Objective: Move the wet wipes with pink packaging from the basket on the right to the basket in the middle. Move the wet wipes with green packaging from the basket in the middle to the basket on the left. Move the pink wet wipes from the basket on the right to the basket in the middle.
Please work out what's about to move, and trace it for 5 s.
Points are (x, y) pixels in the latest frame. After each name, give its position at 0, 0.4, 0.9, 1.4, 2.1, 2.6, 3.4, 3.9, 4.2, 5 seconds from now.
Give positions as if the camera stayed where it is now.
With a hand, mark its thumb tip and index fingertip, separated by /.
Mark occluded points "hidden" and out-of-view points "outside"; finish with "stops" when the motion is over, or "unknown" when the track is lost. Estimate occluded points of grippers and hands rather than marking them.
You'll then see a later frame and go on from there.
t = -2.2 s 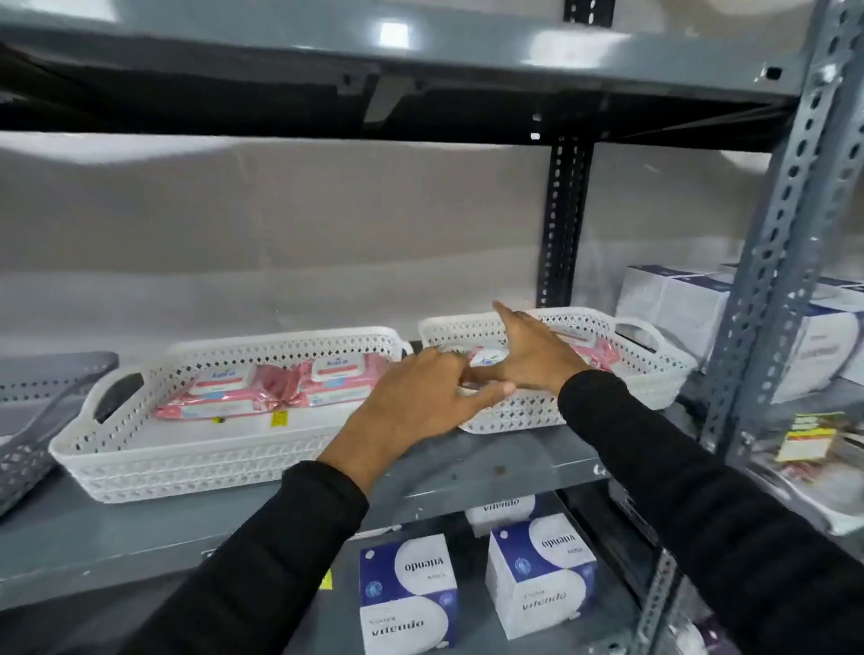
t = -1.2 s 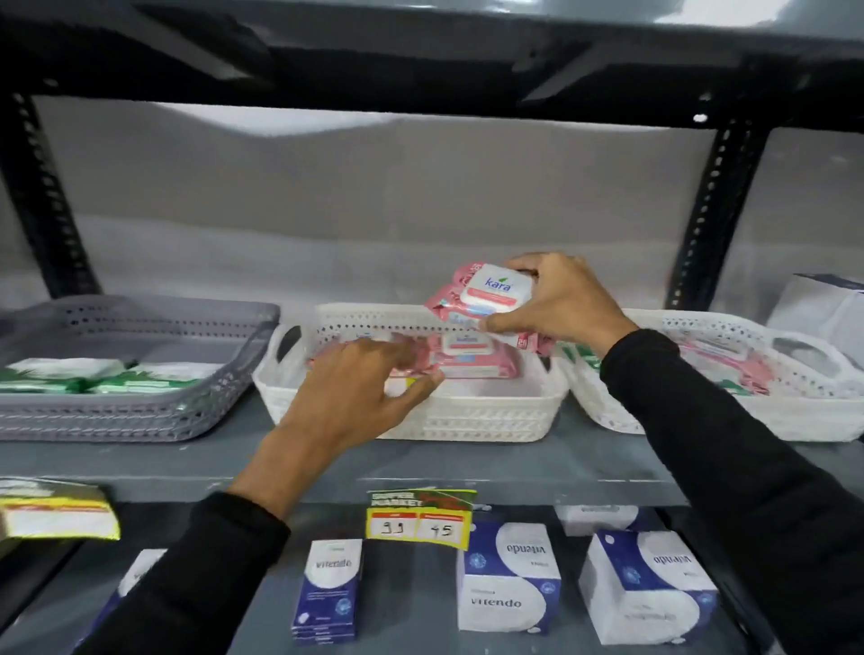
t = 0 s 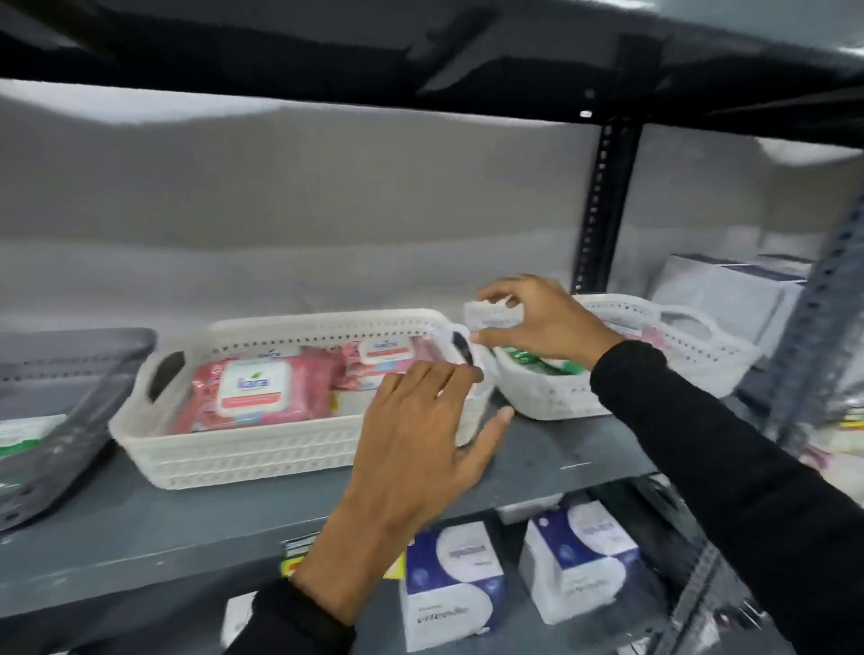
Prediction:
green wet wipes pack: (556, 365) (556, 365) (570, 348) (247, 310) (45, 394) stops
pink Kara wet wipes pack: (640, 338) (640, 338) (640, 338) (640, 338) (640, 338) (640, 338) (640, 338) (607, 332) (511, 268) (384, 363)
left hand: (498, 408)/(471, 388) (615, 399)/(589, 374) (549, 404)/(532, 373) (120, 412)/(107, 405) outside outside/(1, 424) (612, 377)/(587, 369) (580, 404)/(596, 379) (488, 363)/(479, 379) (431, 396)/(422, 412)
right hand: (470, 339)/(475, 302) (609, 374)/(578, 337) (569, 371)/(550, 328) (219, 347)/(253, 288) (1, 424)/(80, 372) (66, 341)/(124, 306) (585, 330)/(593, 295) (590, 345)/(603, 313) (487, 291)/(506, 237) (389, 349)/(405, 293)

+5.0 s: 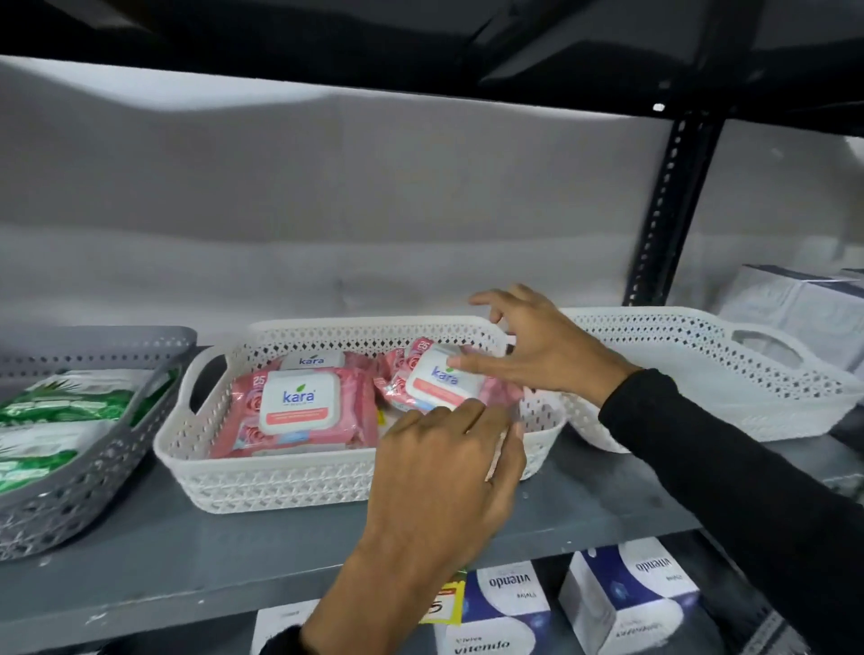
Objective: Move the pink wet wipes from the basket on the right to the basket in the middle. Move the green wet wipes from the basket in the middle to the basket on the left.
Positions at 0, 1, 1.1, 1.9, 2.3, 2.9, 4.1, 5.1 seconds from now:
green wet wipes pack: hidden (610, 337) (599, 304) outside outside outside outside outside
left hand: (509, 428)/(496, 444) (637, 416)/(621, 416) (592, 408)/(576, 414) outside outside outside outside outside
right hand: (454, 367)/(466, 302) (595, 370)/(592, 324) (572, 336)/(571, 285) outside outside outside/(26, 315) (58, 420)/(82, 370) outside/(23, 414)

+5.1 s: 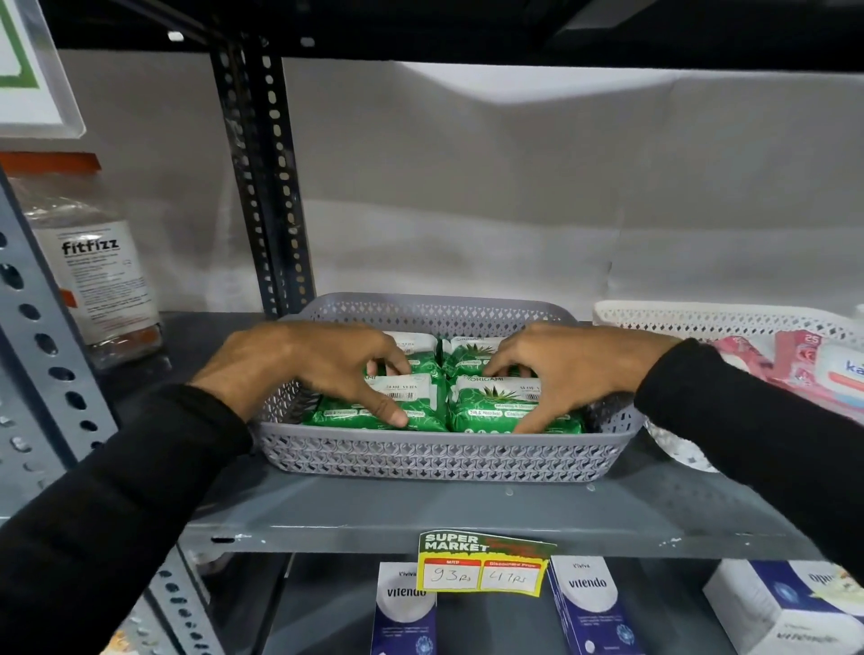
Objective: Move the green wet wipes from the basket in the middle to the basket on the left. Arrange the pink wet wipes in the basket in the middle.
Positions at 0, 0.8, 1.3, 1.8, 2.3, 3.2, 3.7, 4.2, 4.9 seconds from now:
pink Kara wet wipes pack: (736, 359) (736, 359) (736, 359) (739, 387) (705, 401) (699, 397) (684, 399) stops
pink Kara wet wipes pack: (830, 374) (830, 374) (830, 374) (840, 382) (836, 402) (843, 401) (851, 404) stops
left hand: (404, 421)/(412, 372) (549, 350)/(527, 296) (815, 398)/(764, 340) (765, 424)/(763, 346) (730, 426)/(734, 371) (755, 416)/(726, 365) (747, 368)/(705, 335) (670, 362)/(650, 328) (713, 375)/(675, 338)
right hand: (504, 434)/(480, 367) (556, 371)/(542, 278) outside/(830, 302) outside/(826, 350) outside/(802, 366) outside/(805, 368) outside/(815, 333) (816, 366)/(778, 337) (843, 381)/(784, 343)

